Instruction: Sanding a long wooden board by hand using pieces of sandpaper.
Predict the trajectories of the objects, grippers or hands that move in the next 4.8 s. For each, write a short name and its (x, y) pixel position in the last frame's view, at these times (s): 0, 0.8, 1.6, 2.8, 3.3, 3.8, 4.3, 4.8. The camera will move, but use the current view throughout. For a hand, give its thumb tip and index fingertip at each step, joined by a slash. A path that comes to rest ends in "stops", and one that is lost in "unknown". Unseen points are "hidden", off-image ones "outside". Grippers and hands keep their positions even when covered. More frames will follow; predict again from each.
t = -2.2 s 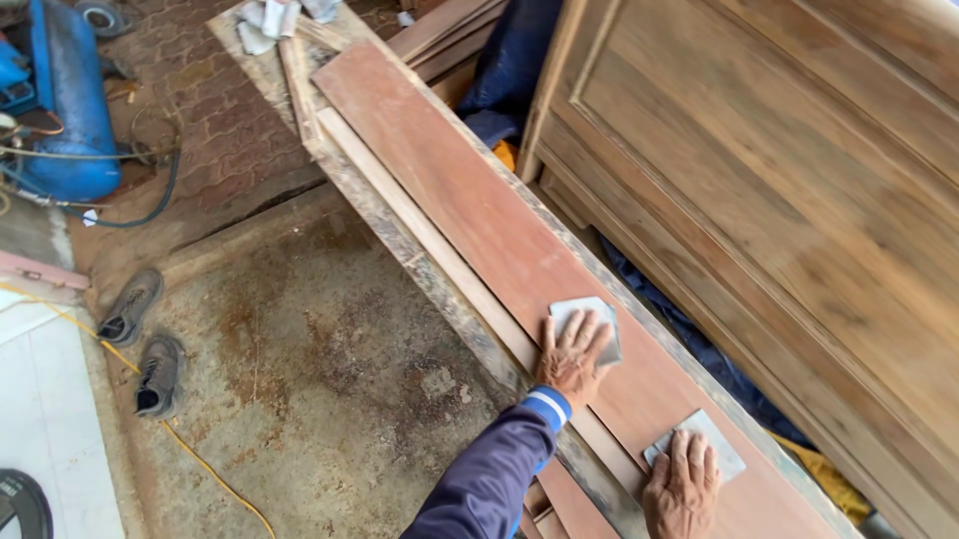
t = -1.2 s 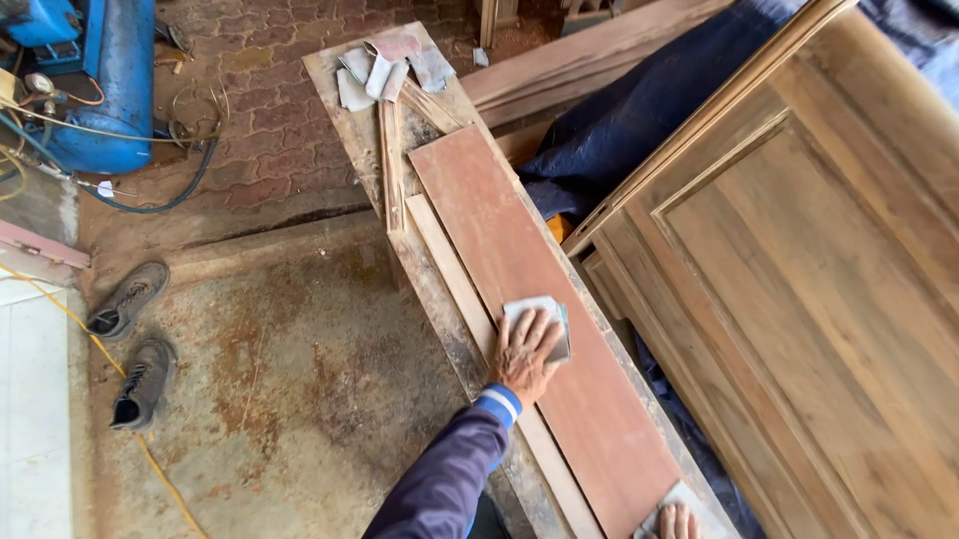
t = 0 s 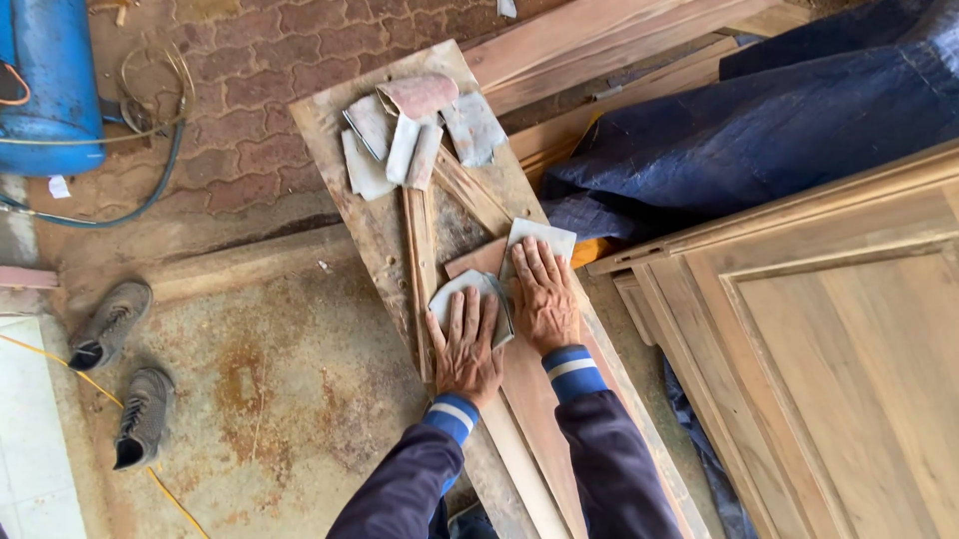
folded grey sandpaper pad: (470, 304) (471, 308) (466, 309) (466, 310) (497, 301) (659, 506) outside (623, 413)
square light grey sandpaper: (539, 249) (604, 437) (603, 494) (615, 404) outside outside outside outside
left hand: (500, 344)/(490, 296) (504, 343)/(487, 298) (502, 343)/(476, 300) (500, 348)/(482, 300) (528, 329)/(504, 287) outside/(682, 522) outside (628, 460)/(640, 415)
right hand: (515, 280)/(518, 245) (585, 471)/(579, 434) (590, 524)/(582, 492) (582, 449)/(587, 403) outside outside outside outside

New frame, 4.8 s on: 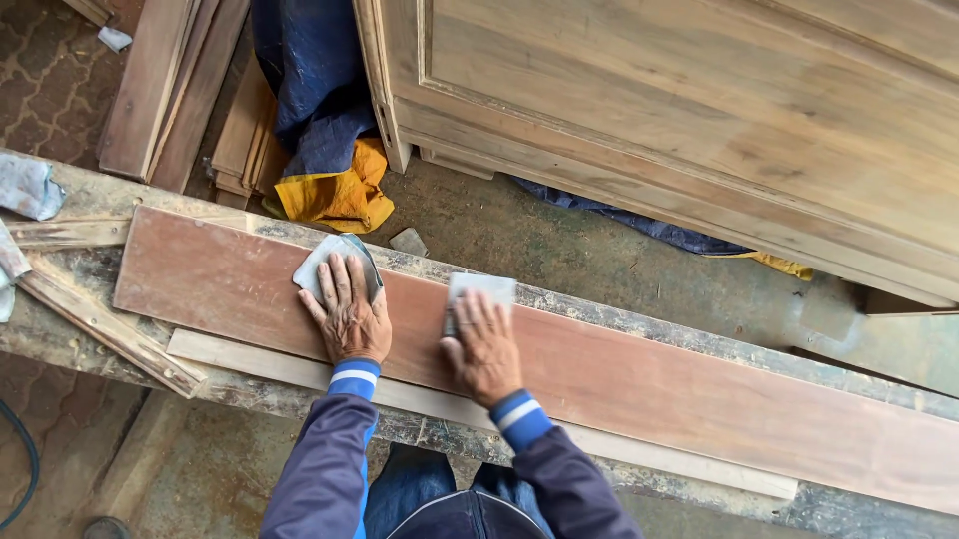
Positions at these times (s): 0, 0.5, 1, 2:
square light grey sandpaper: (479, 302) (674, 367) (658, 354) (480, 331)
right hand: (456, 337)/(471, 294) (636, 376)/(660, 355) (639, 376)/(648, 346) (454, 371)/(458, 332)

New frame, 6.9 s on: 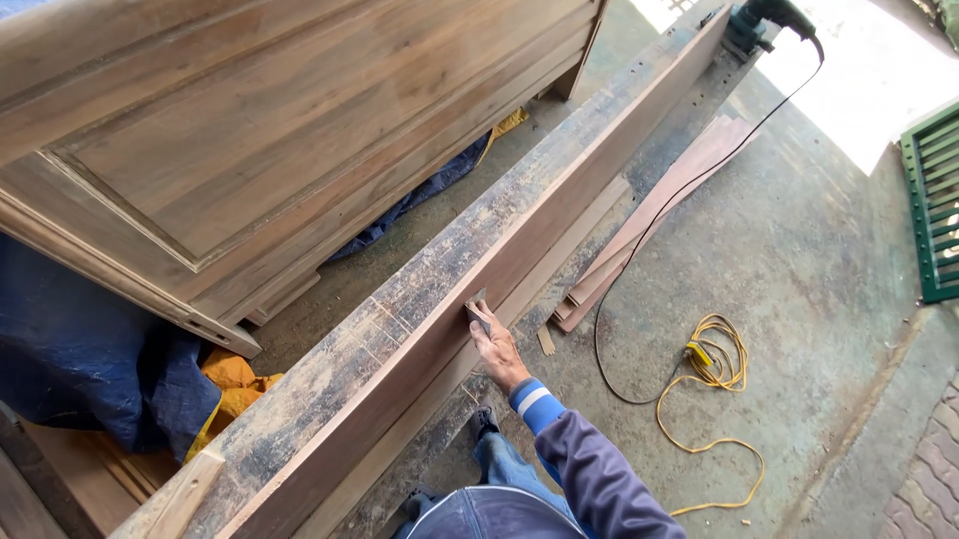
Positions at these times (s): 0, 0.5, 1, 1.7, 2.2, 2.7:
long reddish wooden board: hidden (472, 337) (381, 420) (387, 387) (461, 319) (493, 287)
square light grey sandpaper: (478, 305) (485, 277) outside (209, 527) (381, 378) (396, 357)
right hand: (474, 323)/(470, 302) (485, 318)/(475, 284) outside outside (400, 411)/(363, 388) (414, 406)/(382, 375)

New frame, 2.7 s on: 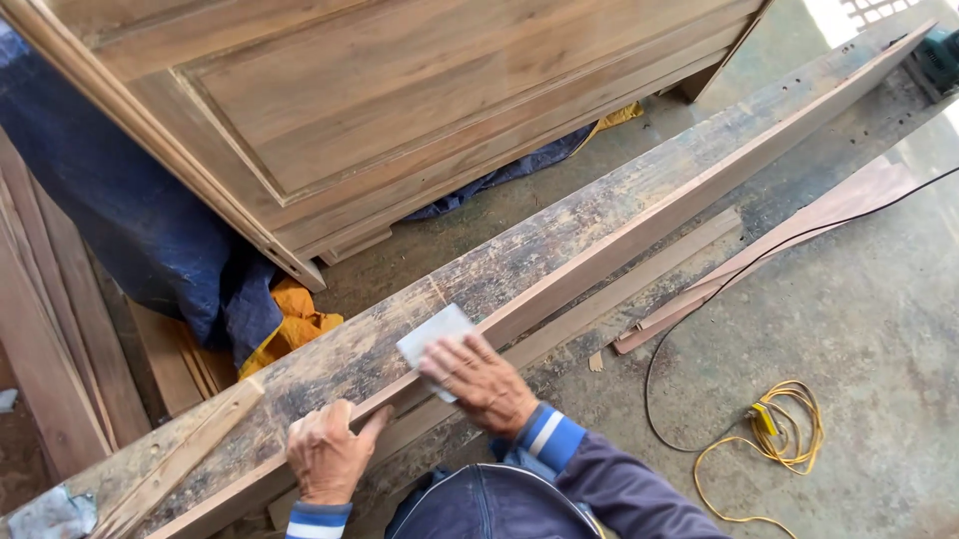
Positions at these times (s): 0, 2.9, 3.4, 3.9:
long reddish wooden board: (554, 295) hidden hidden (752, 174)
square light grey sandpaper: (437, 343) (754, 159) (785, 125) (865, 75)
right hand: (443, 396)/(420, 359) (754, 192)/(748, 162) (772, 158)/(769, 130) (841, 105)/(843, 79)

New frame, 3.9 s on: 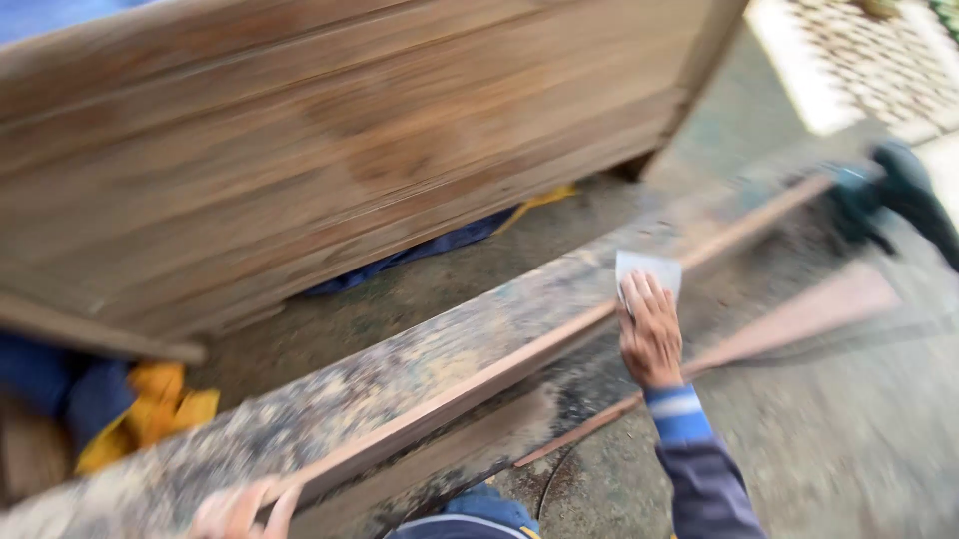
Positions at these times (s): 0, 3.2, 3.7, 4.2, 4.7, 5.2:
long reddish wooden board: (524, 364) (399, 409) (216, 492) outside outside outside
square light grey sandpaper: (647, 279) (415, 389) (347, 394) (197, 465) (194, 473) outside
left hand: (293, 536)/(278, 521) outside outside outside outside outside
right hand: (620, 308)/(626, 278) (393, 416)/(404, 403) (348, 438)/(341, 408) (211, 505)/(180, 470) (212, 513)/(183, 488) outside

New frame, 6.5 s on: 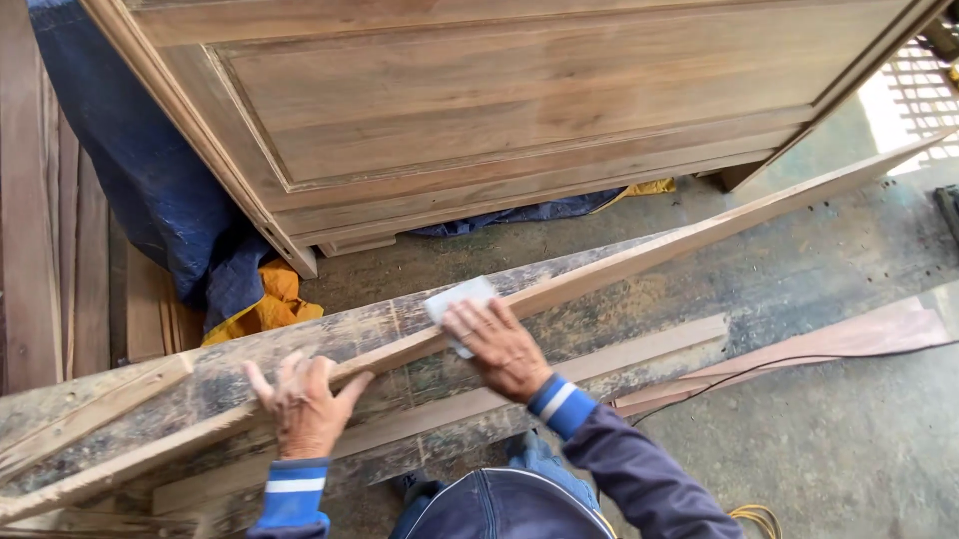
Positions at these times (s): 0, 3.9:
square light grey sandpaper: (462, 307) (710, 274)
right hand: (468, 352)/(447, 313) (699, 299)/(693, 285)

